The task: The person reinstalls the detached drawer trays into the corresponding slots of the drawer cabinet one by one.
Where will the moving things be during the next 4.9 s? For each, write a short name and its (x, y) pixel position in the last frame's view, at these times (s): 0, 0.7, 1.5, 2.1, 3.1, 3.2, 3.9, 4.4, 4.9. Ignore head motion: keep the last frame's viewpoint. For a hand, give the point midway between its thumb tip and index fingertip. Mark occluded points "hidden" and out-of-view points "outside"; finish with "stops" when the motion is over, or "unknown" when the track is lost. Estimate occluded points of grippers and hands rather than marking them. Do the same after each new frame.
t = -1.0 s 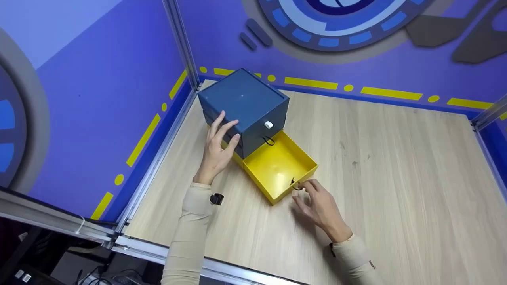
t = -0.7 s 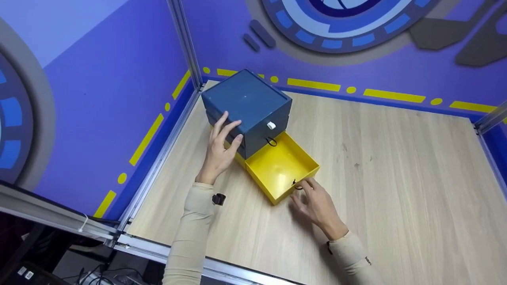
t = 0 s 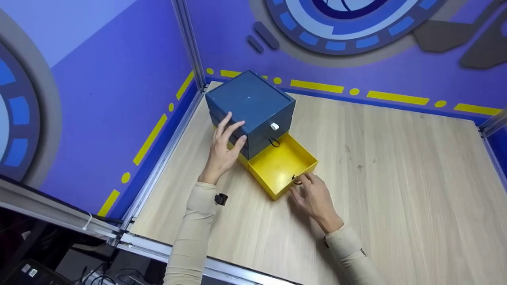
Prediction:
yellow drawer tray: (282, 165) (279, 162) (275, 159) (272, 157) (267, 156) (267, 156) (266, 154) stops
right hand: (295, 188) (292, 180) (286, 173) (283, 170) (271, 168) (272, 168) (270, 167) stops

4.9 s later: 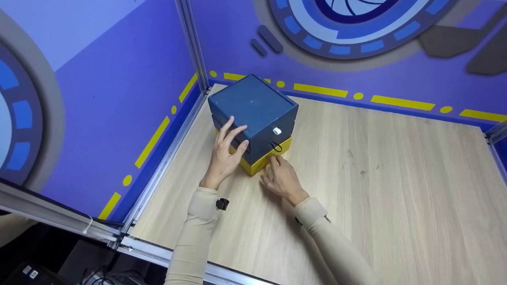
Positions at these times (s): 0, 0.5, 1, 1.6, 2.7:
yellow drawer tray: (265, 158) (266, 158) (268, 159) (269, 160) (275, 161)
dark blue drawer cabinet: (253, 116) (253, 116) (253, 116) (253, 116) (267, 120)
right hand: (269, 168) (268, 168) (270, 167) (296, 139) (303, 117)

